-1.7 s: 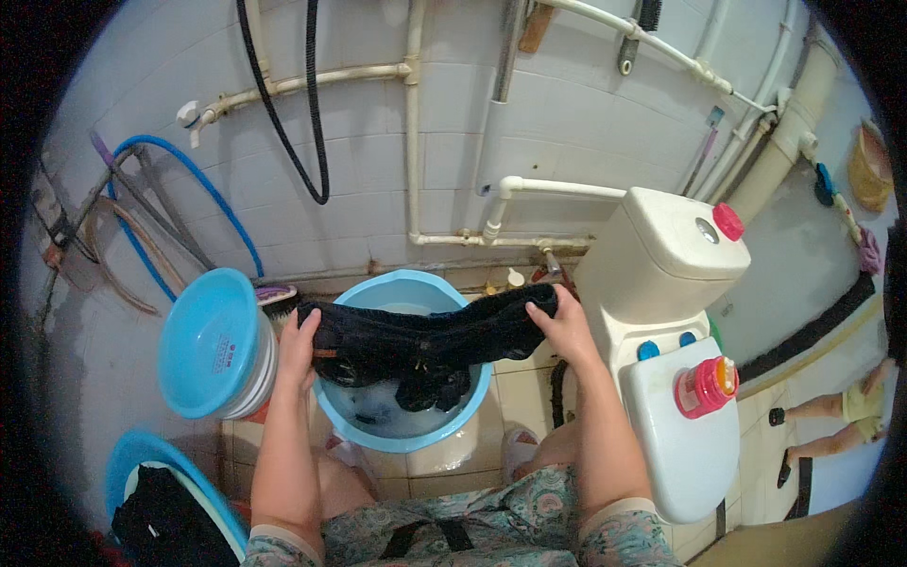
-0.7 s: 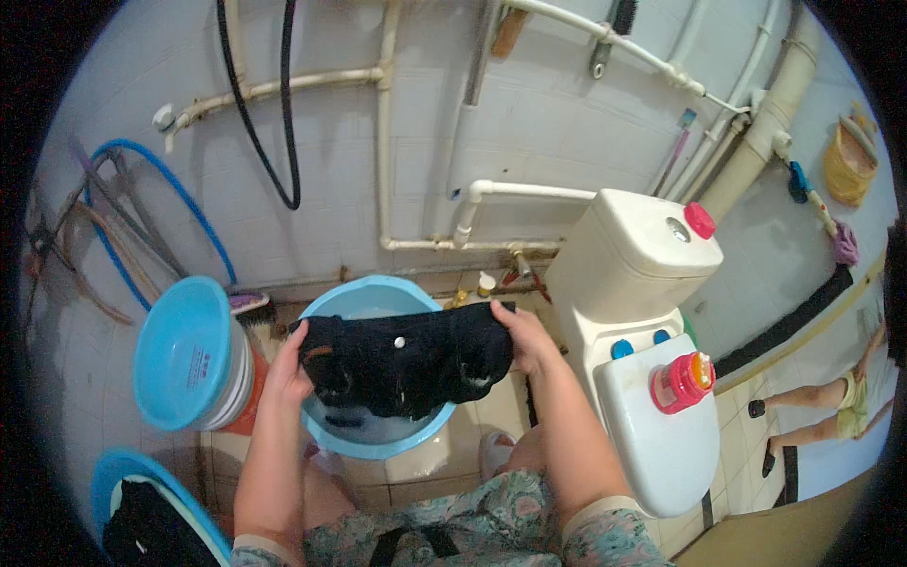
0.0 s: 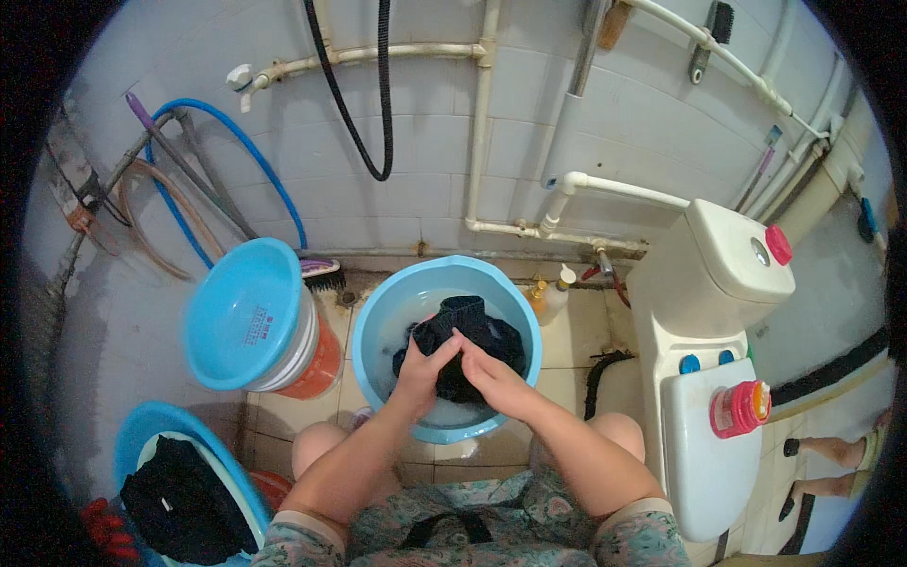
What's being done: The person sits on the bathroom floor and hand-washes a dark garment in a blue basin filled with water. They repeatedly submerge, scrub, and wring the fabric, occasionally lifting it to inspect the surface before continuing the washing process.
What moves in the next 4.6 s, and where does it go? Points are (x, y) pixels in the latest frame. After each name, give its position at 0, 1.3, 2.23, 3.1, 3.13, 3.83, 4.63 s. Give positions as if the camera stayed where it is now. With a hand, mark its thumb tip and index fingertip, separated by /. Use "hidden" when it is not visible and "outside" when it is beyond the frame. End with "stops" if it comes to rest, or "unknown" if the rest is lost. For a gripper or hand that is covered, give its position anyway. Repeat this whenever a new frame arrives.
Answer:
black denim trousers: (472, 340) (457, 349) (491, 263) (484, 244) (479, 241) (441, 319) (424, 344)
left hand: (454, 339)/(444, 316) (449, 322)/(446, 298) (382, 305)/(372, 282) (485, 367)/(468, 303) (485, 365)/(471, 307) (363, 293)/(385, 289) (417, 315)/(428, 311)
right hand: (460, 355)/(454, 331) (436, 373)/(441, 335) (547, 75)/(560, 74) (400, 131)/(471, 101) (389, 123)/(464, 94) (549, 257)/(519, 261) (424, 367)/(462, 326)

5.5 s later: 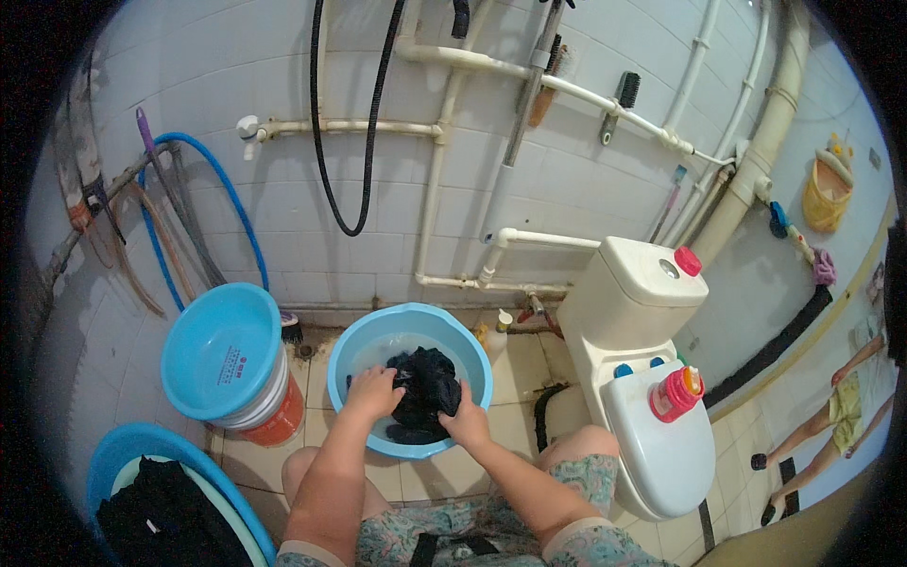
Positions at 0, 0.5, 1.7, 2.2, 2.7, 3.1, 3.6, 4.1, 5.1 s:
black denim trousers: (424, 393) (421, 392) (432, 348) (421, 384) (415, 393) (452, 397) (420, 391) (442, 379) (406, 389)
left hand: (401, 390)/(393, 372) (397, 391)/(388, 374) (370, 360)/(361, 347) (366, 353)/(357, 338) (365, 354)/(357, 339) (375, 361)/(367, 347) (383, 380)/(377, 364) (415, 407)/(405, 345) (360, 366)/(346, 352)
right hand: (440, 416)/(465, 379) (440, 420)/(462, 381) (465, 298)/(454, 255) (437, 376)/(426, 341) (417, 407)/(420, 386) (418, 403)/(422, 396) (442, 398)/(433, 379) (471, 365)/(456, 327) (406, 407)/(390, 388)

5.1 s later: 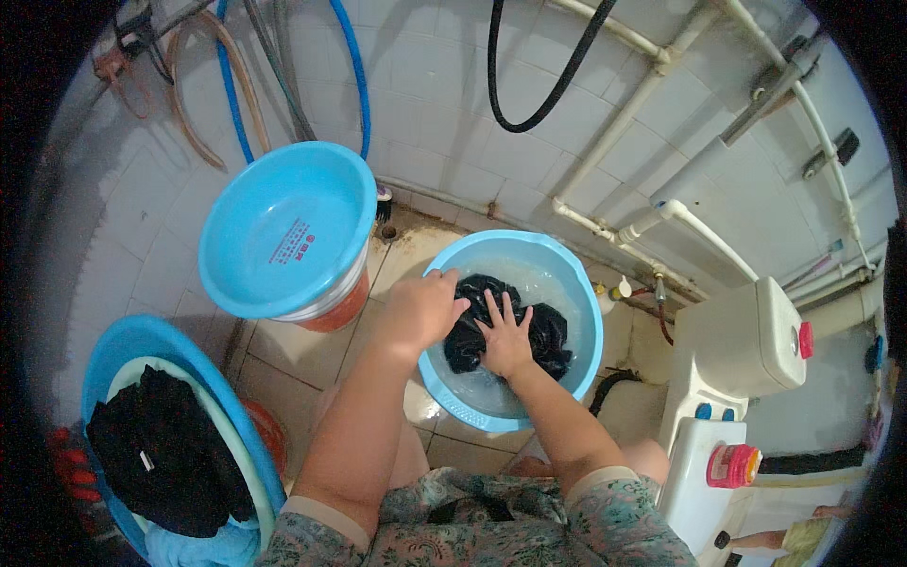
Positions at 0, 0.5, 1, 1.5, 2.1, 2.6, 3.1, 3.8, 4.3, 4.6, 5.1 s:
black denim trousers: (496, 329) (540, 341) (542, 336) (565, 325) (506, 338) (489, 352) (570, 349) (493, 318) (490, 318) (478, 355) (499, 348)
left hand: (464, 302)/(450, 275) (471, 313)/(459, 283) (468, 310)/(456, 286) (463, 309)/(452, 284) (464, 303)/(452, 279) (488, 331)/(485, 295) (576, 370)/(570, 280) (459, 270)/(483, 251) (467, 302)/(453, 257) (470, 320)/(473, 293) (480, 272)/(479, 279)
right hand: (488, 349)/(477, 320) (490, 326)/(484, 303) (618, 290)/(619, 273) (639, 274)/(641, 234) (509, 345)/(500, 326) (502, 339)/(497, 323) (614, 344)/(589, 305) (532, 358)/(535, 331) (540, 328)/(549, 291) (523, 327)/(527, 304) (529, 323)/(532, 294)

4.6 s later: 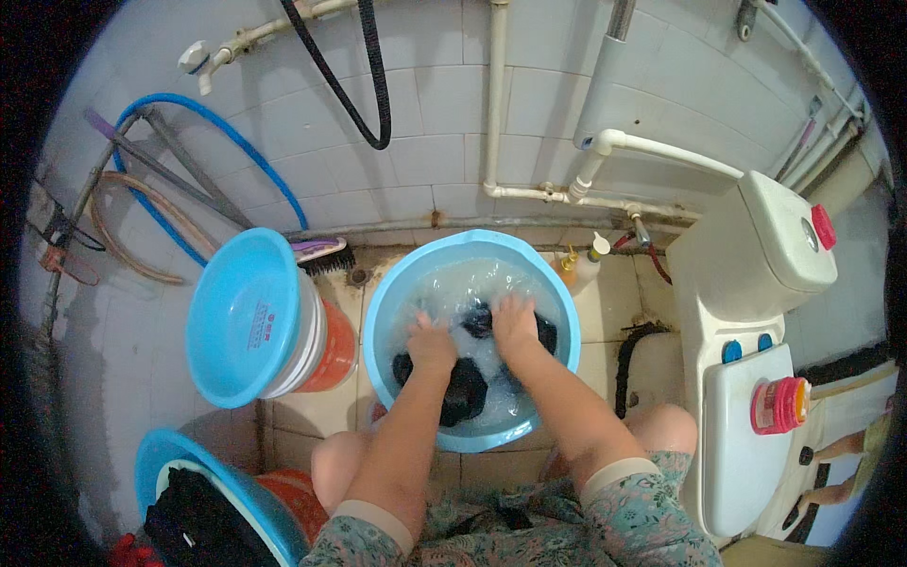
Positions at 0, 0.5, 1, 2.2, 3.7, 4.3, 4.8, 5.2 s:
black denim trousers: (465, 369) (471, 359) (496, 359) (461, 367) (501, 343) (475, 367) (493, 355) (459, 383)
left hand: (445, 338)/(440, 310) (428, 290)/(438, 295) (436, 287)/(462, 281) (430, 318)/(458, 310) (439, 305)/(465, 298) (458, 296)/(483, 290) (452, 291)/(474, 277) (451, 302)/(479, 296)
right hand: (501, 325)/(499, 300) (483, 328)/(474, 297) (419, 399)/(421, 349) (491, 378)/(485, 310) (550, 321)/(572, 248) (447, 346)/(461, 312) (532, 279)/(547, 257) (460, 411)/(448, 385)

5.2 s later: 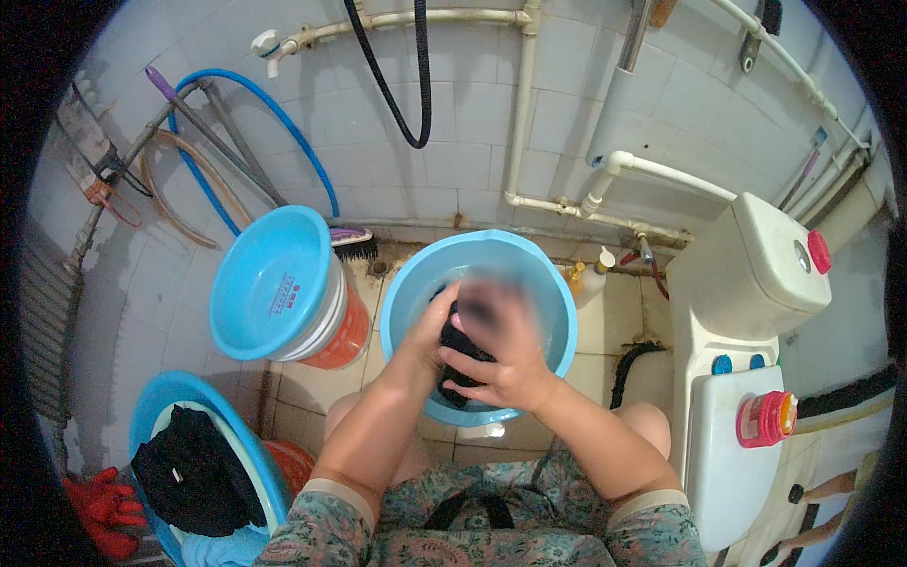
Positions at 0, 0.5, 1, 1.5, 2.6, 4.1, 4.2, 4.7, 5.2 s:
black denim trousers: (465, 352) (487, 361) (464, 345) (492, 350) (489, 303) (481, 322) (496, 324) (485, 334) (488, 335)
left hand: (466, 283)/(491, 282) (478, 281)/(487, 282) (424, 273)/(422, 259) (505, 323)/(502, 281) (451, 286)/(472, 290) (459, 268)/(480, 270) (472, 280)/(478, 275) (469, 300)/(465, 287) (481, 307)/(476, 292)
right hand: (462, 376)/(456, 345) (474, 293)/(489, 269) (513, 329)/(509, 301) (519, 316)/(522, 276) (561, 270)/(566, 255) (529, 293)/(503, 292) (551, 280)/(540, 278) (607, 263)/(603, 254) (600, 269)/(607, 239)

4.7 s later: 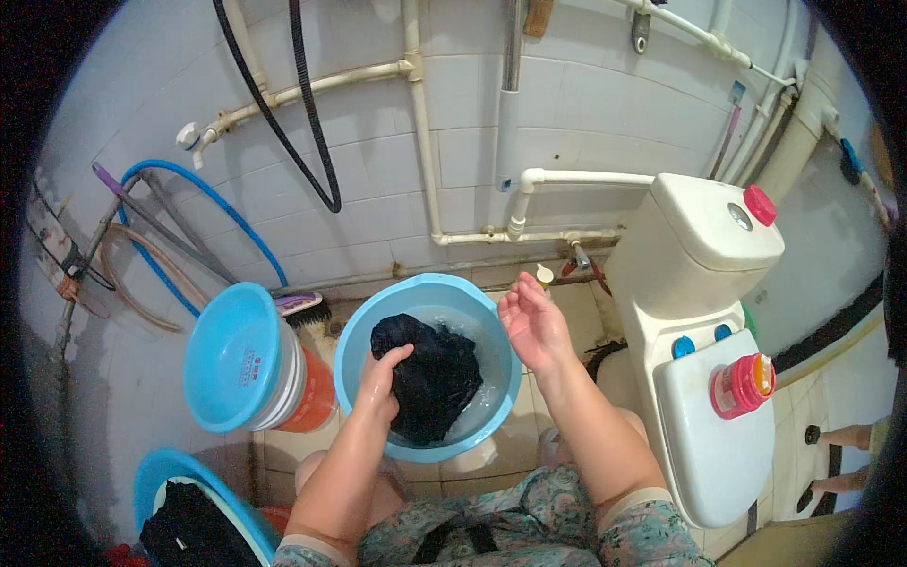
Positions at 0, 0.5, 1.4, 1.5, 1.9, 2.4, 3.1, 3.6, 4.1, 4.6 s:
left hand: (406, 346)/(402, 333) (418, 350)/(414, 336) (421, 346)/(421, 330) stops
right hand: (527, 283)/(524, 274) (516, 291)/(519, 260) (508, 292)/(509, 261) (511, 292)/(509, 261) (515, 295)/(508, 262) (519, 287)/(507, 270) (512, 285)/(503, 278) (512, 286)/(500, 285) (495, 300)/(492, 273) (497, 294)/(490, 280)

